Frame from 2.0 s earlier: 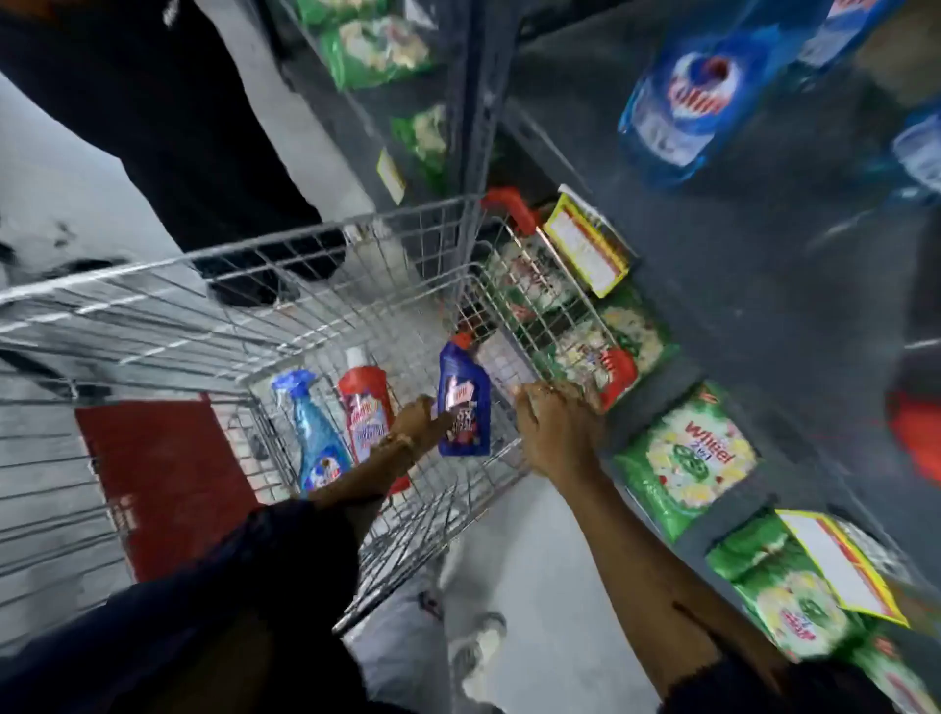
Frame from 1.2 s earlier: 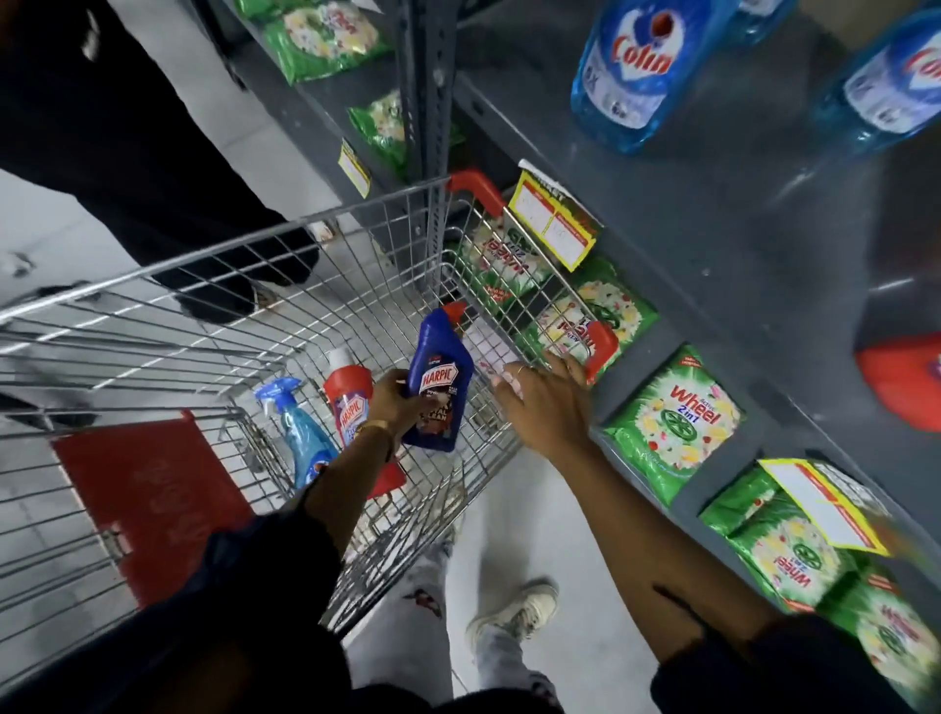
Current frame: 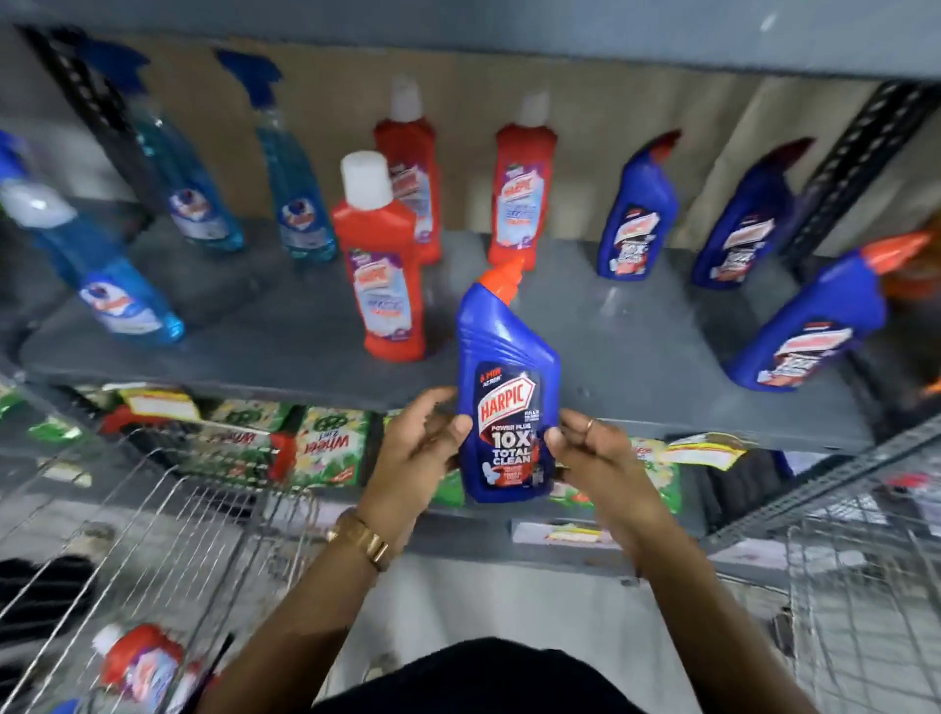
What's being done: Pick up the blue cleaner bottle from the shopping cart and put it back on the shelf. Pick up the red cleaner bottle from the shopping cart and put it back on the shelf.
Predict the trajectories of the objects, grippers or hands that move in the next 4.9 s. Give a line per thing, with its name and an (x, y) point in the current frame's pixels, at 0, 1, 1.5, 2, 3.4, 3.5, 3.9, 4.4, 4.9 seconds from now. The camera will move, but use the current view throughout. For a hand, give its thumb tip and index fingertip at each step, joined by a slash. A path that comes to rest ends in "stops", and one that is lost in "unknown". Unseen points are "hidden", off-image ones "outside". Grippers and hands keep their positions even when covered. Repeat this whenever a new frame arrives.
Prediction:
blue Harpic cleaner bottle: (507, 395) (658, 315) (671, 325) stops
red Harpic cleaner bottle: (147, 667) (147, 667) (147, 667) (164, 672) (404, 452) (437, 430) (536, 296) (544, 276) (557, 285)
left hand: (465, 423)/(471, 400) (629, 335)/(615, 301) (224, 469)/(229, 452) (174, 682)/(169, 698) (363, 483)/(373, 466) (399, 461)/(410, 443) (498, 330)/(504, 313) (508, 310)/(499, 291) (266, 476)/(270, 459)
right hand: (542, 433)/(523, 419) (701, 361)/(713, 337) (283, 486)/(285, 475) (180, 555)/(198, 535) (431, 453)/(411, 445) (466, 436)/(446, 428) (560, 317)/(552, 295) (566, 300)/(569, 283) (321, 486)/(309, 495)

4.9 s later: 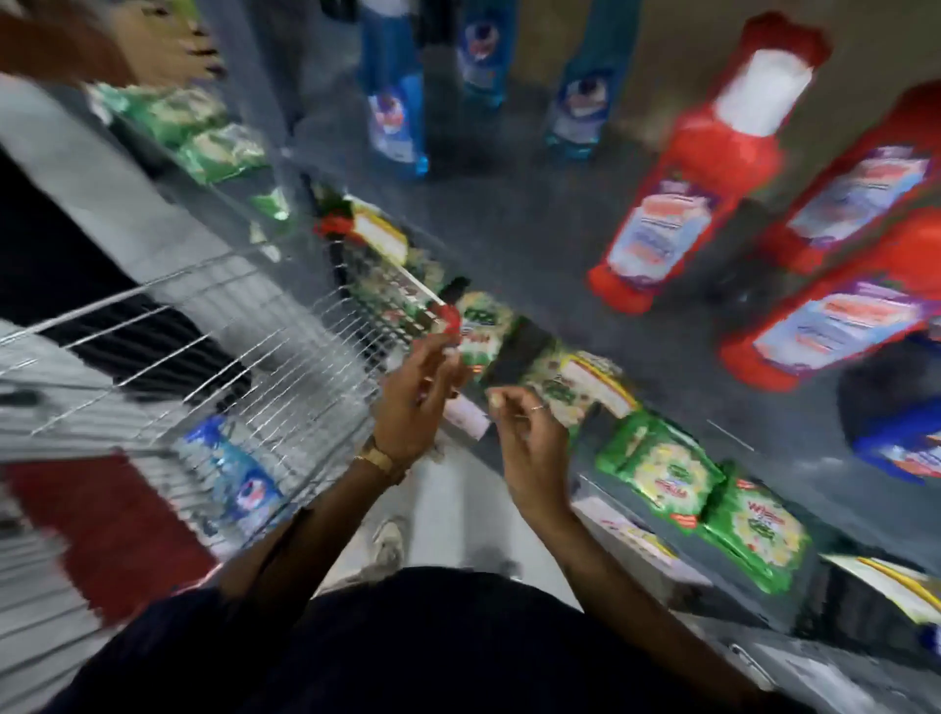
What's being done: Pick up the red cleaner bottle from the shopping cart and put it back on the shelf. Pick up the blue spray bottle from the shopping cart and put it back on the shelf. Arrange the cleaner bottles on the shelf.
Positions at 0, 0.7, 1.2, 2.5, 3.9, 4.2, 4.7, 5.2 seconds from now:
blue Harpic cleaner bottle: (906, 440) (906, 440) (906, 440) (906, 440) (906, 440) (906, 440) (936, 406) (925, 397)
red Harpic cleaner bottle: (838, 317) (838, 317) (838, 317) (838, 317) (838, 317) (838, 317) (815, 298) (816, 295)
blue Colin spray bottle: (240, 478) (217, 474) (246, 451) (506, 159) (525, 133) stops
left hand: (453, 357)/(457, 341) (249, 494)/(234, 500) (269, 466)/(255, 467) (479, 191)/(499, 162) (477, 269)/(453, 209) (637, 405)/(657, 342) (754, 396)/(765, 337) (770, 397)/(775, 337)
right hand: (497, 394)/(483, 395) (320, 417)/(324, 418) (309, 414)/(314, 413) (525, 217)/(517, 191) (498, 246)/(540, 213) (745, 376)/(765, 401) (852, 409)/outside (851, 409)/outside

